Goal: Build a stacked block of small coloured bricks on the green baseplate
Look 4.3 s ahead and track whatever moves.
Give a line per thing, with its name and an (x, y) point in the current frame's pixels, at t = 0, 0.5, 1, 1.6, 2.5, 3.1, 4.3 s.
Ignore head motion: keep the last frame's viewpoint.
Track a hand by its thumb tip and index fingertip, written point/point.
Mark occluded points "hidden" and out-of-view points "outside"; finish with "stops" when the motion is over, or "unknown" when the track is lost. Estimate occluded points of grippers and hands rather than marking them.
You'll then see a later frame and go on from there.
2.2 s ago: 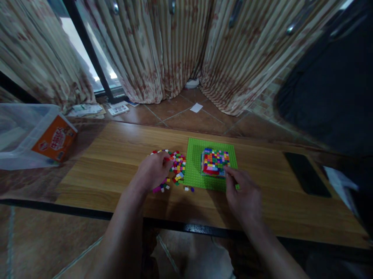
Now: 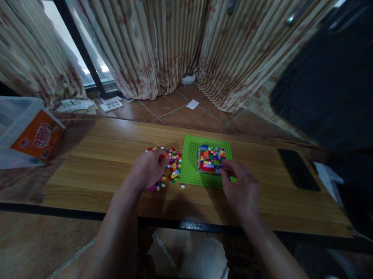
small white brick: (182, 186) (182, 186) (182, 186) (182, 187) (225, 167) (227, 166) (224, 165)
right hand: (224, 170)/(220, 163) (224, 170)/(220, 162) (223, 170)/(221, 165) (182, 189)/(180, 187) (229, 170)/(223, 166) (228, 169)/(226, 165) (225, 168)/(220, 167)

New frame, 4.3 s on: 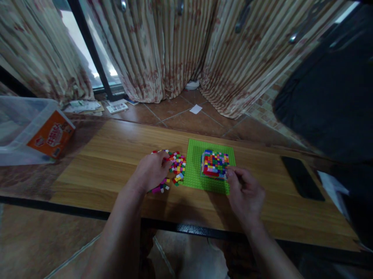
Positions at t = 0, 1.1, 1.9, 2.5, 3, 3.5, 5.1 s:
pile of loose coloured bricks: (171, 170) (171, 170) (171, 170) (168, 171) (166, 171) (158, 178) (160, 171)
left hand: (170, 161)/(169, 166) (169, 161)/(170, 165) (169, 161)/(171, 165) (166, 157)/(167, 159) (159, 145)/(161, 142) (164, 147)/(172, 148) (140, 198)/(139, 192)
right hand: (229, 173)/(224, 172) (230, 177)/(229, 178) (227, 174)/(229, 176) (227, 173)/(230, 177) (185, 183)/(183, 171) (165, 158)/(163, 149) (200, 217)/(195, 210)

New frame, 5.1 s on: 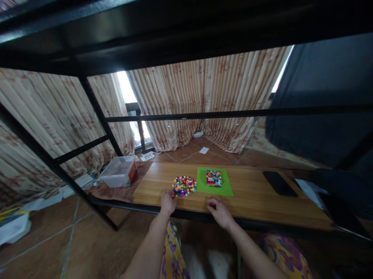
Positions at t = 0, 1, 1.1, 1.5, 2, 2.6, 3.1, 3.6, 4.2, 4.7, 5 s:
right hand: (209, 207)/(206, 204) (208, 206)/(205, 205) (208, 206)/(205, 205) (208, 206)/(205, 204) (208, 206)/(205, 205) (187, 198)/(183, 197) (188, 198)/(184, 199) (232, 171)/(229, 171) (223, 167)/(223, 170) stops

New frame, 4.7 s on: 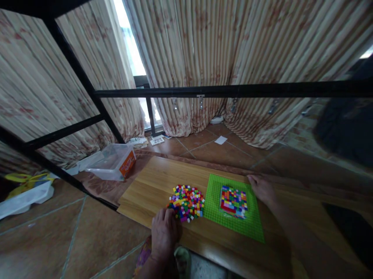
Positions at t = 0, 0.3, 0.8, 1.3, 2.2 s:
magenta brick: (184, 219) (184, 219) (184, 219) (184, 221) (259, 245)
left hand: (172, 216)/(175, 216) (172, 215)/(175, 215) (172, 215)/(175, 215) (172, 211)/(174, 209) (172, 208)/(173, 208)
right hand: (250, 177)/(246, 179) (250, 177)/(245, 180) (262, 180)/(255, 178) (184, 225)/(180, 225) (263, 246)/(253, 237)

